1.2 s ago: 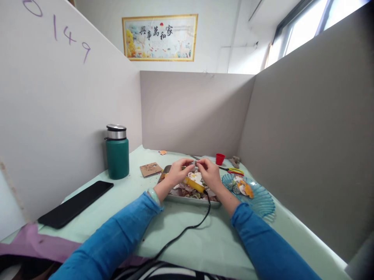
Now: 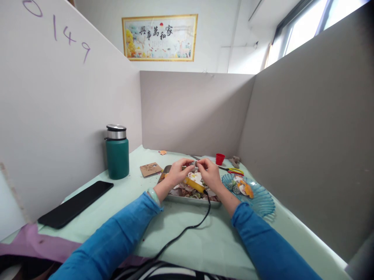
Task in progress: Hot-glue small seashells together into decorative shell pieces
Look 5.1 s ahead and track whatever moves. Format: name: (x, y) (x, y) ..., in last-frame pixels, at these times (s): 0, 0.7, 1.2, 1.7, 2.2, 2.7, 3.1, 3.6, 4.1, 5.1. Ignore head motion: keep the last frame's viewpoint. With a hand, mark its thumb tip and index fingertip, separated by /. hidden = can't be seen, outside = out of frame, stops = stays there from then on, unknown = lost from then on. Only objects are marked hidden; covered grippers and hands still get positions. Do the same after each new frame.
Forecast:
glued seashell cluster: (195, 163) (195, 163) (194, 162) (195, 162) (196, 162) (208, 169) (218, 173) (229, 179) stops
yellow hot glue gun: (194, 184) (194, 184) (194, 184) (194, 184) (194, 184) (194, 184) (194, 184) (191, 182) (194, 177) (199, 169)
left hand: (193, 166)/(195, 162) (194, 166)/(194, 162) (191, 161)/(194, 158) (192, 161)/(194, 159) (192, 161)/(193, 159) (188, 161)/(189, 160) (187, 162)/(189, 160) (181, 158)/(184, 157) (181, 169)/(182, 169) (179, 180)/(181, 181)
right hand: (198, 164)/(197, 165) (198, 163)/(197, 164) (193, 165)/(197, 159) (195, 167)/(196, 162) (197, 165)/(198, 160) (226, 176)/(229, 175) (225, 169)/(226, 172) (190, 190)/(193, 184) unknown

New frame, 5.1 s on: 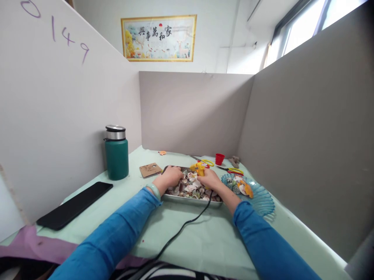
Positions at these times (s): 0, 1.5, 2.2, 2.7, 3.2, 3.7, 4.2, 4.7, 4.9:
yellow hot glue gun: (199, 169) (198, 169) (198, 170) (199, 167) (204, 159) (204, 162) stops
left hand: (179, 180)/(181, 181) (183, 179)/(184, 181) (185, 181)/(184, 182) (184, 174)/(185, 175) (190, 170)/(191, 169) (185, 164)/(185, 163) stops
right hand: (197, 177)/(198, 175) (197, 178)/(198, 177) (198, 178)/(199, 176) (197, 175)/(197, 176) (197, 167)/(197, 166) (199, 168)/(204, 176) (199, 170)/(205, 178) (199, 170)/(204, 177) (199, 170)/(203, 176)

